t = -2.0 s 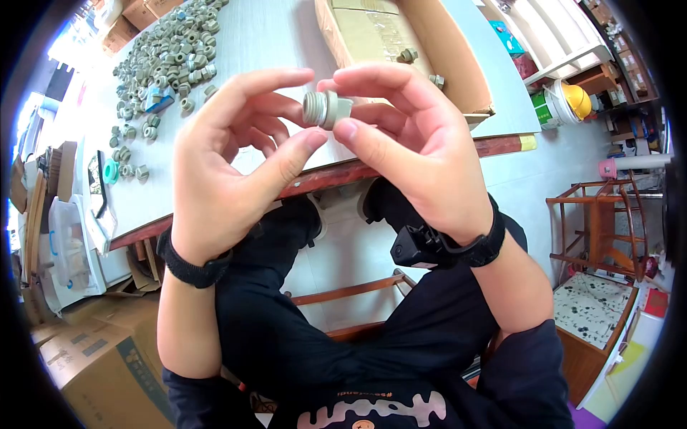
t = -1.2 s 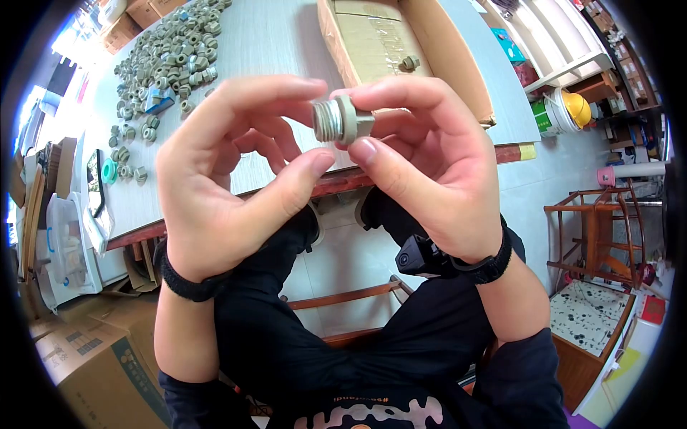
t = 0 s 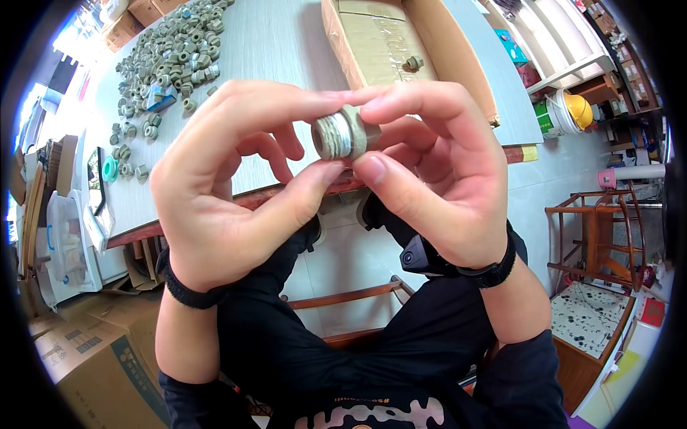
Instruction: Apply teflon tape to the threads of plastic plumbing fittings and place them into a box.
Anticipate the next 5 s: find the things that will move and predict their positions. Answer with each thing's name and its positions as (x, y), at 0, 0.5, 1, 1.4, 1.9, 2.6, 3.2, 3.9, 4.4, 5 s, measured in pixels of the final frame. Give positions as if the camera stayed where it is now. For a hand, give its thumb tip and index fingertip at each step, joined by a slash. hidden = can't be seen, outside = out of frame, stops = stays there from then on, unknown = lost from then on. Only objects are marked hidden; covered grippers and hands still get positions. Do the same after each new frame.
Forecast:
grey threaded plastic plug fitting: (343, 134) (350, 143) (351, 143) (339, 143) (338, 142) (344, 158) (349, 183) (336, 173) (345, 176) (348, 166)
left hand: (311, 173)/(321, 102) (313, 182)/(323, 107) (322, 186)/(310, 114) (315, 168)/(324, 120) (320, 169)/(314, 108) (329, 169)/(331, 117) (350, 191)/(345, 143) (338, 181)/(332, 132) (342, 185)/(339, 139) (345, 181)/(345, 137)
right hand: (373, 170)/(369, 105) (377, 179)/(378, 110) (373, 185)/(381, 111) (378, 161)/(366, 136) (376, 173)/(374, 133) (366, 198)/(375, 147) (382, 206)/(377, 186) (374, 197)/(369, 162) (382, 193)/(378, 158) (388, 175)/(380, 159)

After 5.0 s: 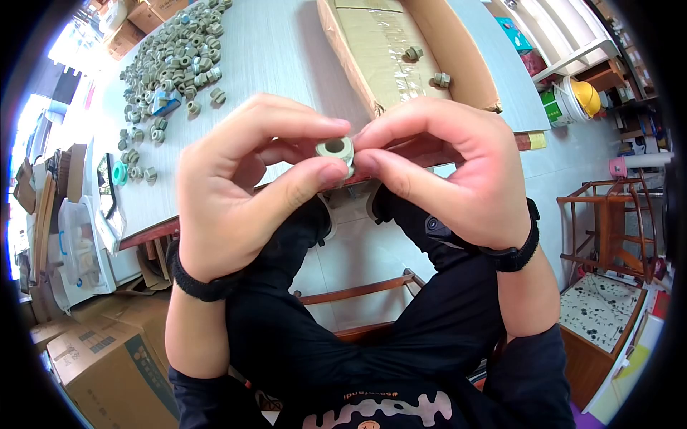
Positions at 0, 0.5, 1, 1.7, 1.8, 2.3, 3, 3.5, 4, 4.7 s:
grey threaded plastic plug fitting: (336, 156) (351, 154) (347, 141) (369, 171) (373, 175) (347, 128) (360, 124) (361, 126) (362, 134) (371, 133)
left hand: (333, 170)/(332, 127) (355, 166)/(351, 119) (344, 155)/(331, 88) (372, 190)/(365, 125) (375, 194)/(369, 127) (333, 141)/(325, 93) (329, 142)/(323, 89) (328, 148)/(330, 91) (333, 151)/(335, 100) (335, 147)/(346, 129)
right hand: (377, 162)/(368, 147) (366, 167)/(378, 156) (398, 148)/(384, 130) (381, 189)/(402, 174) (384, 194)/(405, 179) (381, 160)/(370, 111) (396, 128)/(349, 105) (398, 125)/(353, 117) (398, 126)/(356, 115) (390, 118)/(369, 135)

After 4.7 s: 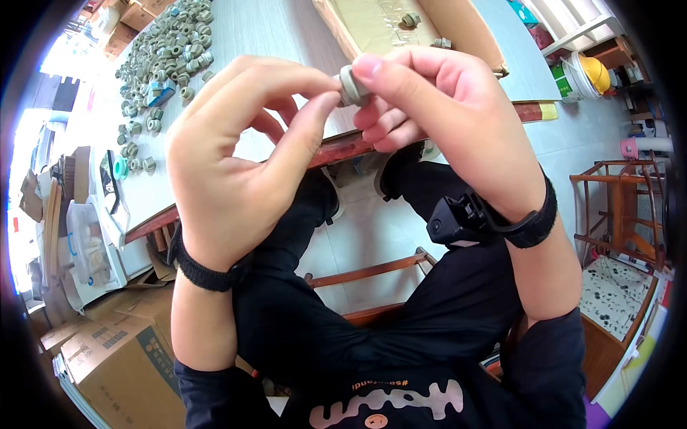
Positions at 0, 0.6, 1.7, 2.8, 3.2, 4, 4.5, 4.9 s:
grey threaded plastic plug fitting: (352, 86) (362, 82) (351, 104) (341, 103) (357, 81) (350, 120) (358, 94) (343, 111)
left hand: (312, 104)/(322, 83) (322, 108)/(332, 83) (310, 107)/(314, 94) (290, 103)/(295, 84) (263, 82)/(268, 88) (302, 121)/(310, 102) (291, 122)/(288, 84) (297, 124)/(305, 109)
right hand: (369, 64)/(353, 90) (380, 46)/(356, 92) (356, 75)/(367, 116) (356, 90)/(347, 95) (386, 53)/(347, 75) (356, 98)/(375, 113) (381, 61)/(372, 86) (356, 95)/(372, 103)

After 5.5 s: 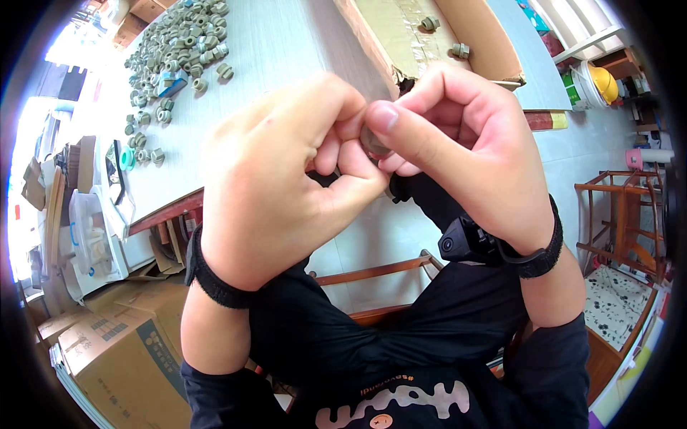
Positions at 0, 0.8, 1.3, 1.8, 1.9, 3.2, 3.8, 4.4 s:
grey threaded plastic plug fitting: (376, 137) (385, 128) (380, 141) (386, 123) (391, 121) (384, 121) (384, 117) (406, 99)
left hand: (331, 136)/(348, 120) (329, 141)/(342, 123) (342, 141)/(355, 130) (324, 133)/(341, 113) (341, 133)/(361, 110) (330, 148)/(350, 89) (331, 147)/(354, 79) (339, 125)/(357, 50)
right hand: (383, 121)/(396, 125) (388, 105)/(402, 119) (383, 118)/(394, 132) (400, 90)/(390, 112) (405, 82)/(390, 111) (424, 87)/(378, 93) (428, 84)/(374, 88) (448, 64)/(403, 80)

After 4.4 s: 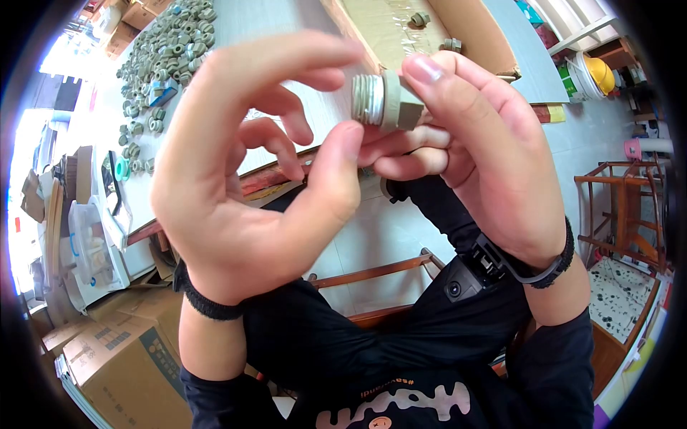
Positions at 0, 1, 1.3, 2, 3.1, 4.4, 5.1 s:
left hand: (315, 134)/(327, 53) (326, 120)/(338, 71) (319, 121)/(329, 86) (314, 116)/(332, 90) (320, 123)/(333, 93) (313, 129)/(301, 69) (300, 115)/(307, 90)
right hand: (429, 61)/(383, 82) (441, 62)/(397, 89) (441, 65)/(401, 95) (422, 71)/(416, 108) (422, 73)/(403, 104) (440, 85)/(413, 79) (438, 105)/(426, 91)

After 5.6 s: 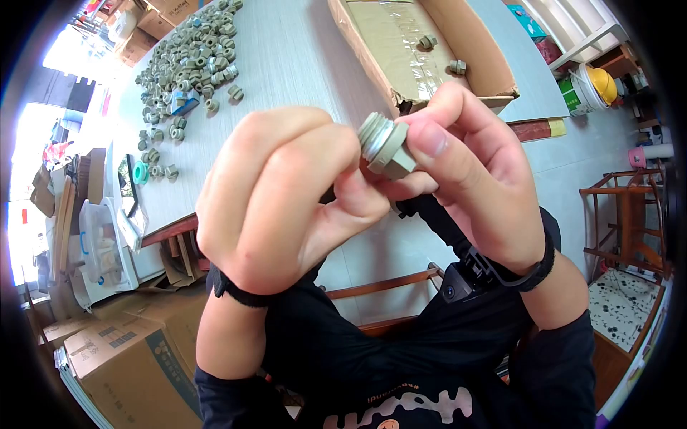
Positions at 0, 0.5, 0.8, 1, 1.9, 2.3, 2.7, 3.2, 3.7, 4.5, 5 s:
grey threaded plastic plug fitting: (386, 146) (407, 122) (396, 120) (403, 112) (408, 115) (402, 113) (408, 101) (415, 92) (415, 97) (418, 105) (410, 125)
thin strand of white teflon tape: hidden hidden hidden hidden hidden hidden (376, 119) (383, 117) (382, 123) (371, 133) (366, 138)
left hand: (347, 149)/(338, 136) (346, 129)/(362, 104) (343, 122)/(347, 108) (347, 129)/(354, 118) (352, 133)/(368, 94) (349, 129)/(357, 116) (337, 130)/(344, 112) (349, 125)/(350, 112) (345, 119)/(343, 106) (274, 92)/(292, 68) (363, 147)/(370, 109)
right hand: (427, 124)/(408, 128) (440, 99)/(387, 97) (431, 117)/(372, 87) (433, 113)/(377, 89) (446, 101)/(376, 103) (445, 95)/(371, 97) (456, 85)/(386, 94) (461, 77)/(386, 80) (456, 78)/(404, 87) (457, 84)/(409, 86) (453, 106)/(394, 88)

